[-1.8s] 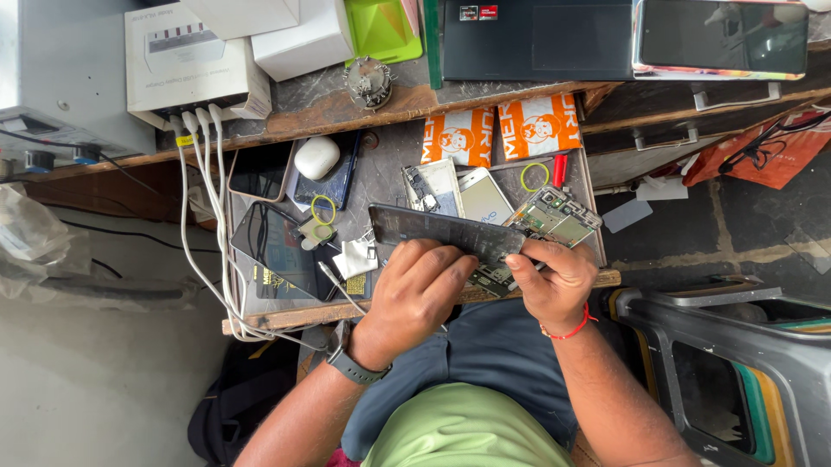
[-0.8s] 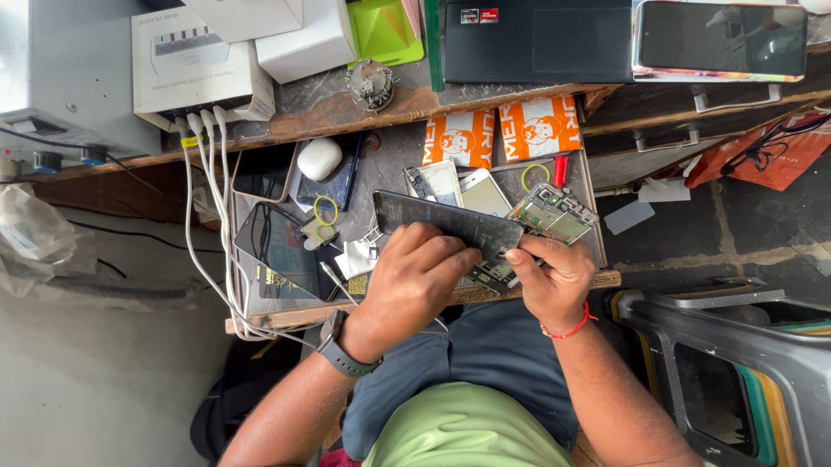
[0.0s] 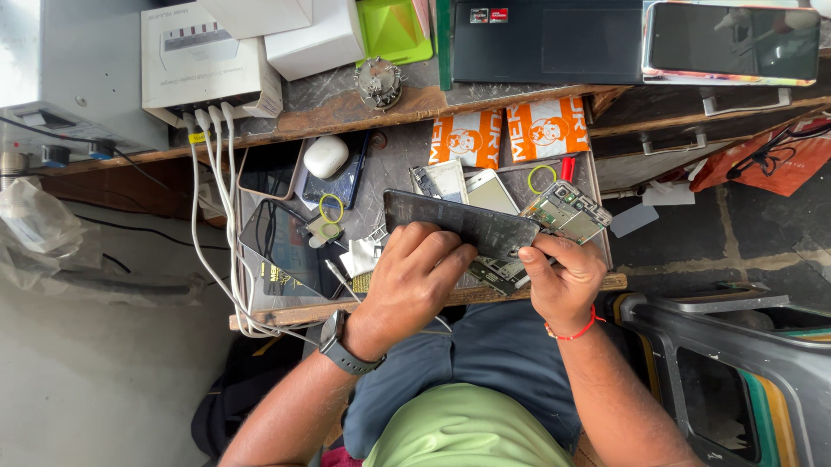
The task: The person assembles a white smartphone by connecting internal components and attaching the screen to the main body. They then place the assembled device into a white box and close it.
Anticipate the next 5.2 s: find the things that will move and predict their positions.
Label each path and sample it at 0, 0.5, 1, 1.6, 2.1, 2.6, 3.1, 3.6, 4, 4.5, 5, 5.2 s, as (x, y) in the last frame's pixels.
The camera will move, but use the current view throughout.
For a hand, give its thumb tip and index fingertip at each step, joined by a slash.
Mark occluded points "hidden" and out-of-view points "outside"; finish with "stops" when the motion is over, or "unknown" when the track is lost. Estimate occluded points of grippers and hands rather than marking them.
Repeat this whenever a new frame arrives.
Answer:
dark phone back cover: (461, 224) (508, 189) (505, 194) (506, 191) (492, 198) (478, 211) (480, 209) (480, 208) (479, 208) (475, 214) (450, 221) (416, 196)
smartphone body with black screen: (543, 235) (543, 235) (543, 235) (543, 235) (543, 235) (543, 235) (543, 235) (543, 235) (543, 235) (543, 235) (543, 235) (526, 231)
left hand: (460, 275)/(476, 247) (366, 230)/(361, 210) (393, 223)/(420, 189) (406, 183)/(406, 181) (409, 224)/(415, 216) (472, 256)/(480, 235) (461, 259)/(485, 234) (462, 249)/(475, 231) (458, 254)/(476, 235) (455, 242)/(452, 204) (417, 228)/(415, 202) (391, 220)/(381, 203)
right hand: (520, 247)/(526, 237) (568, 221)/(558, 218) (565, 224)/(555, 220) (566, 221)/(554, 215) (554, 224)/(552, 221) (538, 231)/(541, 226) (539, 232)/(543, 226) (537, 232)/(541, 225) (536, 231)/(540, 224) (533, 227)/(536, 222) (555, 222)/(544, 205) (549, 224)/(589, 171)

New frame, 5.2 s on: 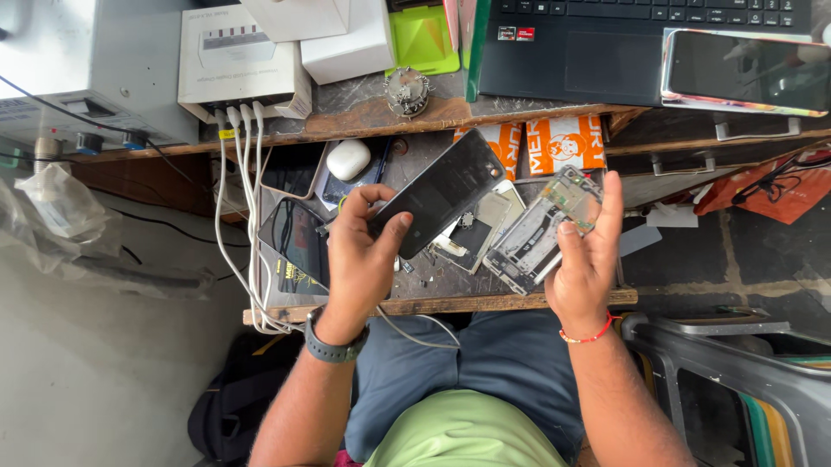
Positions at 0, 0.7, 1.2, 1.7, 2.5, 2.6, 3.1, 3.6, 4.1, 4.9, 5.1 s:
dark phone back cover: (436, 195) (495, 202) (521, 223) (528, 235) (520, 230) (519, 230) (513, 242) (511, 245) (515, 242) (507, 224) (513, 225)
smartphone body with black screen: (545, 230) (525, 235) (535, 240) (530, 238) (516, 231) (513, 231) (502, 244) (501, 248) (505, 246) (502, 224) (509, 225)
left hand: (411, 216)/(402, 199) (463, 233)/(464, 208) (503, 267)/(508, 232) (525, 305)/(527, 250) (505, 266)/(513, 236) (506, 266)/(514, 234) (460, 240)/(473, 219) (443, 221)/(462, 216) (456, 227)/(474, 217) (433, 225)/(451, 214) (439, 228)/(458, 220)
right hand: (564, 227)/(603, 178) (540, 237)/(573, 177) (567, 218)/(565, 182) (554, 224)/(568, 183) (534, 195)/(510, 154) (532, 192)/(507, 152) (500, 219)/(482, 176) (486, 228)/(467, 173) (495, 234)/(471, 176) (547, 247)/(547, 213) (555, 245)/(548, 227)

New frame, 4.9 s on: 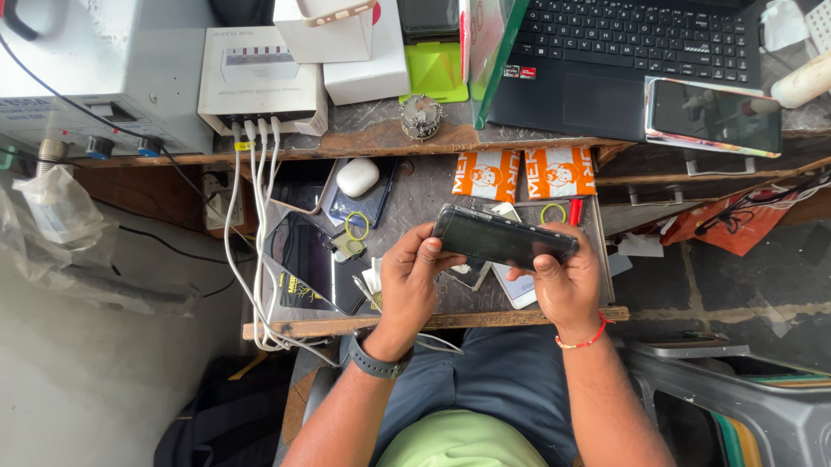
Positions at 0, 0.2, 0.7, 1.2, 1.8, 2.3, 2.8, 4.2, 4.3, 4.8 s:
dark phone back cover: (505, 239) (511, 241) (508, 254) (488, 259) (478, 256) (470, 253) hidden hidden hidden hidden
smartphone body with black screen: (505, 239) (511, 241) (508, 254) (488, 260) (461, 248) (470, 254) (469, 254) (454, 269) (465, 266) (537, 249)
left hand: (434, 238)/(450, 228) (440, 240)/(456, 233) (450, 246)/(462, 238) (442, 255)/(450, 244) (436, 246)/(415, 204) (450, 262)/(435, 231) (454, 271)/(431, 245) (419, 235)/(420, 229) (409, 238)/(414, 217) (381, 264)/(375, 251)
right hand: (544, 262)/(542, 230) (551, 260)/(543, 243) (549, 268)/(540, 259) (527, 277)/(512, 261) (525, 277)/(514, 230) (513, 266)/(506, 251) (517, 276)/(508, 271) (492, 282)/(488, 254) (503, 275)/(501, 244) (545, 262)/(540, 203)

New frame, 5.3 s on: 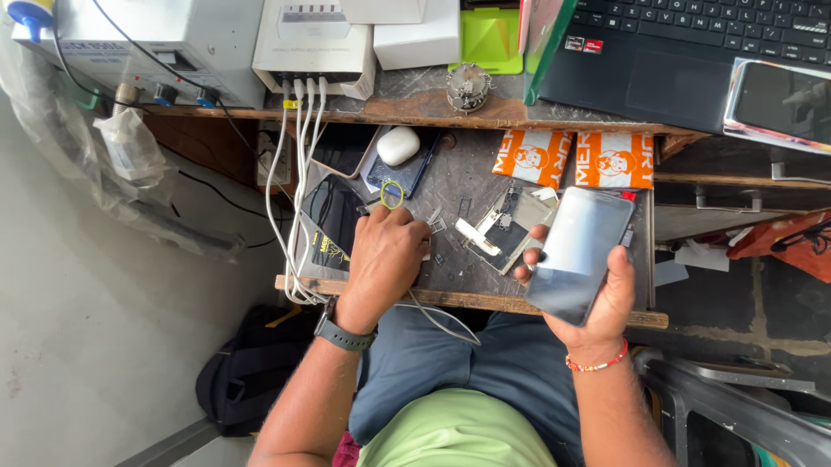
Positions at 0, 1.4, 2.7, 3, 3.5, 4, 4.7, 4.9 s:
smartphone body with black screen: (579, 256) (543, 278) (538, 280) stops
left hand: (427, 246)/(427, 238) (514, 257)/(508, 258) (498, 271)/(510, 262) (504, 270)/(509, 254) (500, 261)/(499, 268) (508, 267)/(507, 271) (506, 263)/(499, 275) (507, 264)/(501, 275)
right hand: (626, 252)/(563, 210) (560, 264)/(552, 236) (553, 261)/(547, 229) (554, 270)/(544, 238) (549, 271)/(546, 239) (554, 273)/(551, 242) (551, 276)/(549, 250) (552, 278)/(551, 251)

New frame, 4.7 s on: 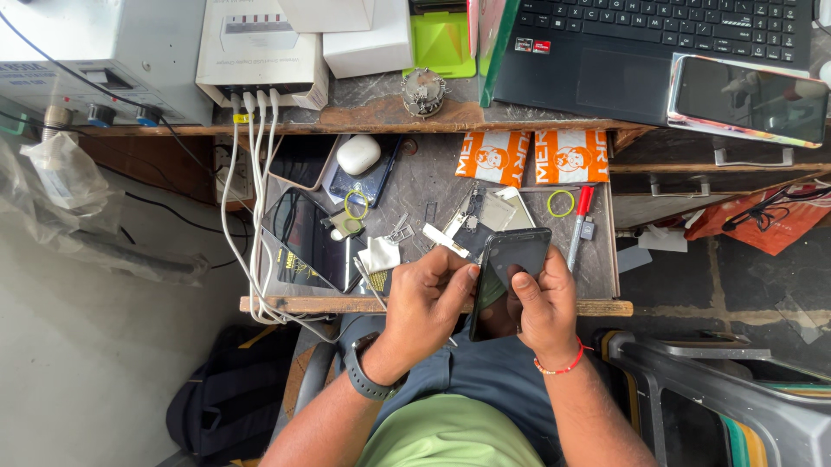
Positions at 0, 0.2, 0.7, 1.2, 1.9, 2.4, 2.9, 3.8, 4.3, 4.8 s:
smartphone body with black screen: (509, 283) (510, 283) (513, 284) (523, 269) (536, 273) (539, 269) (524, 273) (518, 292) (518, 299) (512, 304)
small dark SIM tray: (431, 211) (431, 211) (431, 211) (431, 211) (431, 211) (431, 211) (425, 216) (469, 257) (481, 263) (471, 276)
small silver SIM tray: (479, 261) (480, 261) (487, 267) (493, 273) hidden hidden hidden hidden hidden hidden
left hand: (473, 266)/(468, 279) (474, 268)/(469, 278) (479, 273)/(471, 281) (496, 284)/(487, 282) (508, 290)/(502, 262) (509, 293)/(519, 265) (419, 223)/(422, 206) (448, 267)/(461, 261) (458, 283)/(470, 273) (466, 287)/(468, 265)
right hand: (519, 274)/(516, 246) (521, 276)/(518, 247) (523, 277)/(521, 247) (508, 286)/(505, 268) (530, 277)/(532, 256) (523, 279)/(519, 258) (532, 268)/(537, 242) (520, 269)/(499, 240) (514, 275)/(490, 239) (503, 287)/(483, 240)

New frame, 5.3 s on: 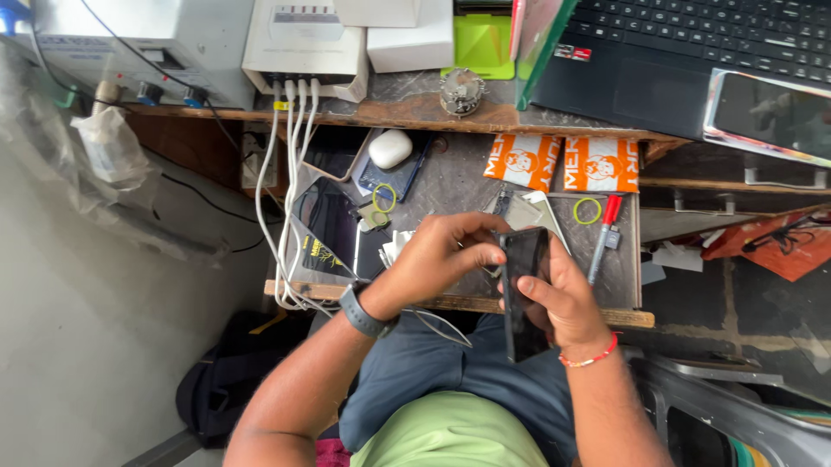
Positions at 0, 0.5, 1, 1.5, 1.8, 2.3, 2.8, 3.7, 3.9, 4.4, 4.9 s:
smartphone body with black screen: (527, 293) (541, 281) (545, 282) (537, 277) (575, 261) (651, 230) (538, 263) hidden hidden hidden hidden
white Fyndus OG pouch: hidden hidden hidden (480, 86) (496, 280) (475, 317) (483, 340) (544, 303) (565, 297) (595, 274) (573, 284)
left hand: (498, 251)/(500, 229) (526, 203)/(510, 155) (508, 41)/(487, 16) (435, 153)/(434, 133) (450, 308)/(454, 286) (473, 322)/(466, 299) (479, 339)/(485, 317) (434, 231)/(424, 225) (426, 222)/(416, 216) (430, 217)/(426, 209) (435, 208)/(433, 209)
right hand: (520, 280)/(516, 235) (545, 264)/(543, 228) (549, 266)/(546, 228) (550, 258)/(560, 218) (511, 268)/(504, 244) (660, 247)/(681, 200) (551, 293)/(602, 221) (553, 299)/(588, 243) (599, 282)/(572, 241) (617, 299)/(637, 214) (547, 323)/(620, 252)

